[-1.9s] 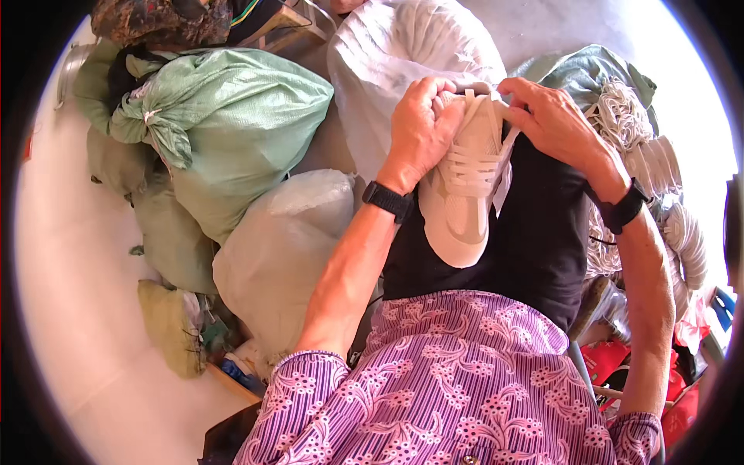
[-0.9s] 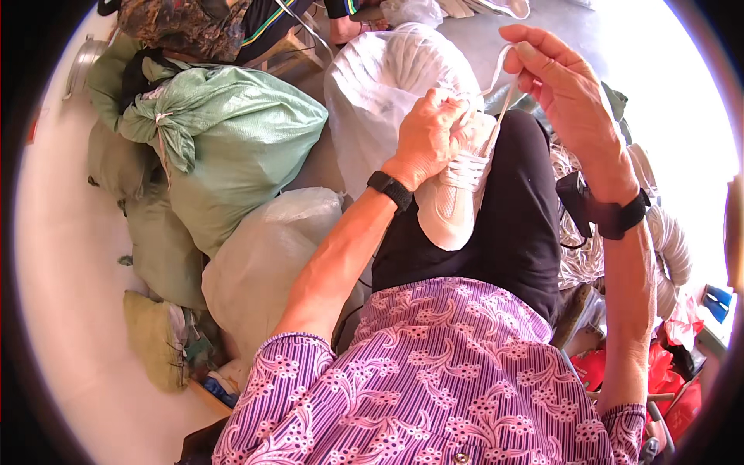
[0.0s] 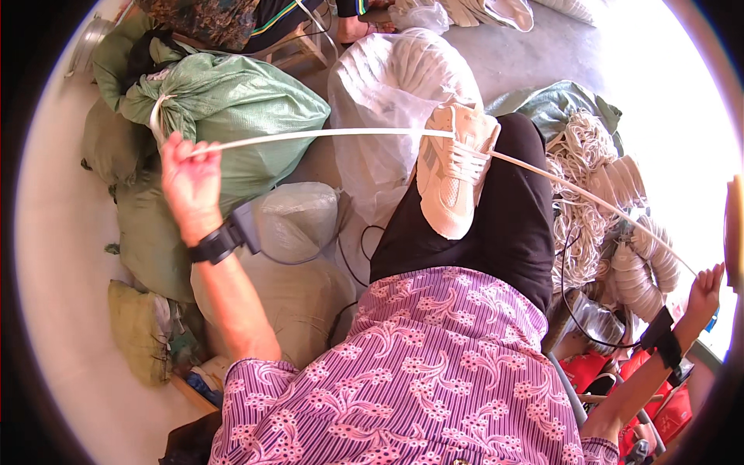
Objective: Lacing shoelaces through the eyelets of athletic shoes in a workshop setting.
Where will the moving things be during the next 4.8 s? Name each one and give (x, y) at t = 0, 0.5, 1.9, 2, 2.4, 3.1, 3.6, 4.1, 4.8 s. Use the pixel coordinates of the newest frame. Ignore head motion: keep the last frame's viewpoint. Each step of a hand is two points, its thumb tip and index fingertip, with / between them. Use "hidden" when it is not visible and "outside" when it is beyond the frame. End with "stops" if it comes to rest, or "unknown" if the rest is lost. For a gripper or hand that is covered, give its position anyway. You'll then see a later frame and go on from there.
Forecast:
left hand: (167, 144)/(177, 137) (148, 199)/(149, 192) (463, 135)/(460, 128) (464, 134)/(462, 130) (463, 139)/(461, 132) (465, 144)/(464, 134) (454, 130)/(446, 128) (263, 77)/(260, 78) (503, 138)/(496, 123)
right hand: (717, 271)/(719, 259) (645, 197)/(647, 183) (479, 146)/(482, 144) (484, 146)/(485, 142) (482, 148)/(484, 145) (482, 146)/(483, 142) (491, 152)/(493, 146) (517, 135)/(514, 151) (505, 101)/(498, 122)

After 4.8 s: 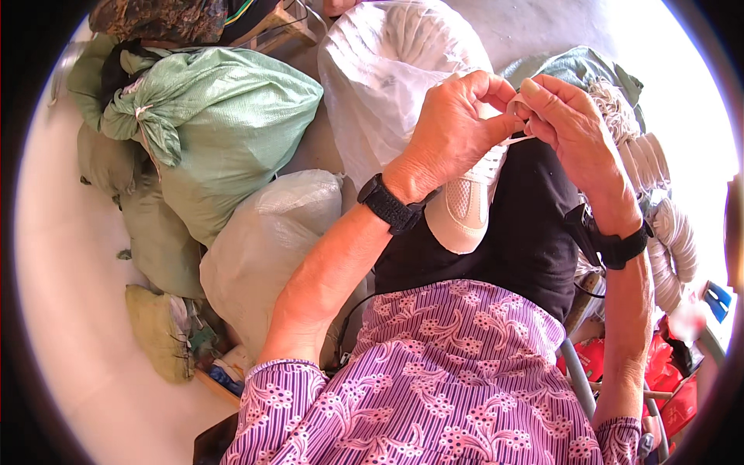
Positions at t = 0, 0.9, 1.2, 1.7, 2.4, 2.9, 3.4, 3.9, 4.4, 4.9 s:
white and beige sneaker: (467, 181) (467, 181) (467, 181) (467, 181) (464, 168) (467, 167) (466, 169) (471, 171) (466, 167) (465, 166)
white flat shoelace: (498, 149) (480, 141) (484, 145) (481, 141) (471, 142) (471, 140) (474, 144) (479, 146) (468, 142) (470, 140)
left hand: (525, 126)/(516, 105) (476, 70)/(465, 93) (479, 108)/(473, 100) (437, 94)/(441, 89) (250, 46)/(249, 35) (448, 106)/(449, 95) (466, 125)/(466, 110) (470, 122)/(473, 109) (461, 102)/(450, 122) (463, 97)/(444, 113)
right hand: (529, 81)/(519, 106) (504, 123)/(494, 128) (555, 109)/(541, 133) (543, 98)/(552, 129) (523, 120)/(521, 119) (502, 138)/(505, 141) (499, 135)/(494, 124) (498, 129)/(499, 129) (492, 125)/(493, 125) (508, 141)/(497, 134)

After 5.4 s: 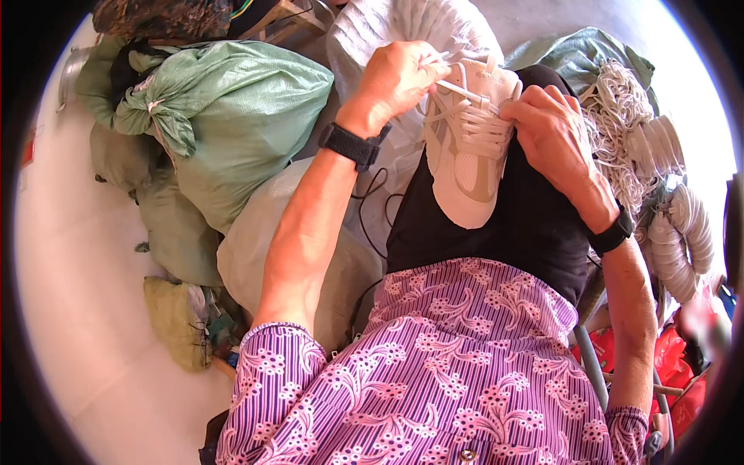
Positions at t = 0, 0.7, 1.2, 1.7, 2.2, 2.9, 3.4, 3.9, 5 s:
left hand: (449, 68)/(440, 74) (463, 99)/(454, 97) (465, 104)/(459, 102) (481, 104)/(473, 104) (478, 102)/(472, 96) (460, 85)/(458, 74) (458, 58)/(461, 52) (450, 63)/(457, 60) (467, 100)/(460, 99)
right hand: (525, 124)/(511, 116) (516, 130)/(499, 118) (517, 130)/(496, 112) (514, 121)/(506, 110) (505, 109)/(508, 110) (507, 111)/(511, 113) (599, 106)/(599, 97) (641, 126)/(641, 122) (531, 116)/(531, 112)

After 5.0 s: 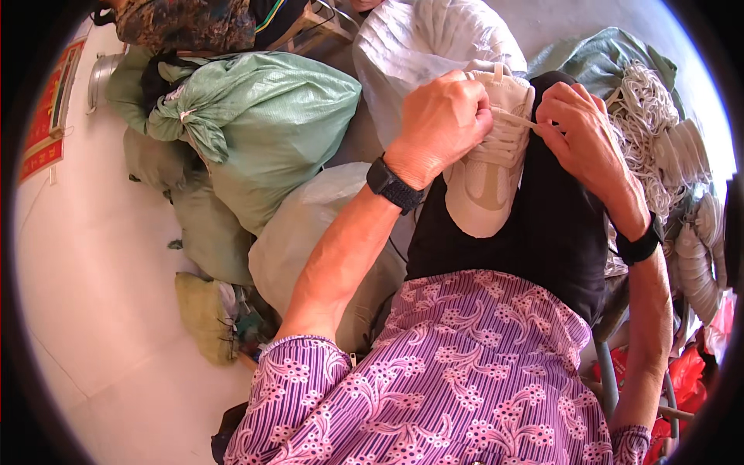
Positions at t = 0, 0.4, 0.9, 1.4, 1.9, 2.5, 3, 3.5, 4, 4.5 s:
white flat shoelace: (505, 128) (498, 128) (501, 133) (501, 135) (499, 128) (496, 125) (496, 122) (503, 146) (498, 130) (501, 130)
left hand: (485, 112)/(479, 111) (468, 104)/(460, 104) (485, 113)/(478, 108) (493, 106)/(477, 106) (479, 100)/(476, 86) (461, 107)/(452, 106) (232, 114)/(273, 119) (142, 244)/(152, 243) (209, 188)/(214, 187) (317, 171)/(316, 168)
right hand: (549, 126)/(549, 122) (550, 127)/(546, 116) (542, 130)/(530, 106) (532, 134)/(522, 124) (584, 128)/(588, 133) (652, 166)/(653, 175) (713, 254)/(709, 251) (643, 134)/(641, 127) (551, 131)/(548, 104) (552, 121)/(554, 118)

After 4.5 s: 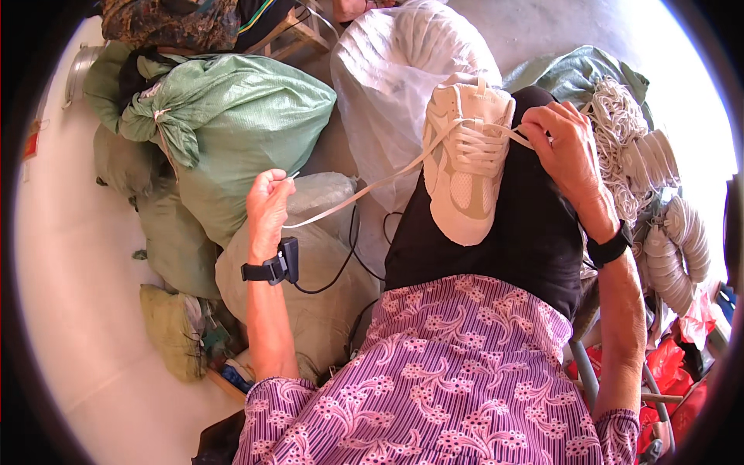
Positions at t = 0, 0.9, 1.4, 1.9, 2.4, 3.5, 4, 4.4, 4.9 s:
white flat shoelace: (477, 138) (475, 139) (473, 140) (475, 141) (478, 140) (463, 126) (471, 127) (475, 127) (490, 134)
left hand: (288, 177)/(287, 174) (314, 187)/(316, 186) (380, 131)/(388, 135) (443, 120)/(433, 135) (452, 115)/(441, 123) (343, 100)/(364, 109) (345, 85)/(361, 75) (379, 90)/(387, 79) (431, 105)/(429, 97)
right hand: (527, 130)/(530, 127) (525, 135)/(525, 134) (516, 132)/(514, 130) (516, 133)/(516, 129) (518, 132)/(518, 128) (540, 97)/(534, 89) (533, 101)/(533, 94) (613, 114)/(613, 111) (675, 137)/(678, 136)

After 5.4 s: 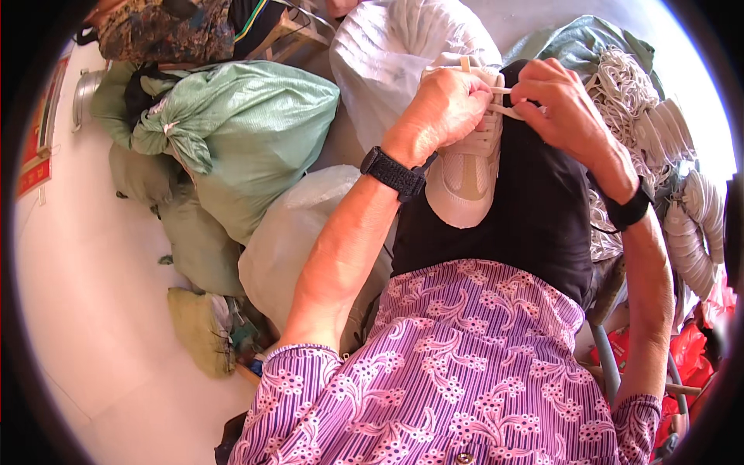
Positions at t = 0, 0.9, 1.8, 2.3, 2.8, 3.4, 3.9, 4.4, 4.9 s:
white flat shoelace: (494, 107) (496, 113) (506, 97) (535, 87) (504, 101) (480, 117) (507, 115) (539, 111) (480, 114)
left hand: (489, 91)/(489, 97) (488, 112)/(495, 111) (504, 110)/(496, 114) (516, 94)/(506, 105) (446, 69)/(439, 68) (461, 80)/(458, 67) (532, 88)/(527, 84) (534, 118)/(522, 104) (383, 35)/(379, 51)
right hand: (525, 103)/(523, 98) (512, 111)/(505, 106) (512, 26)/(504, 35) unknown

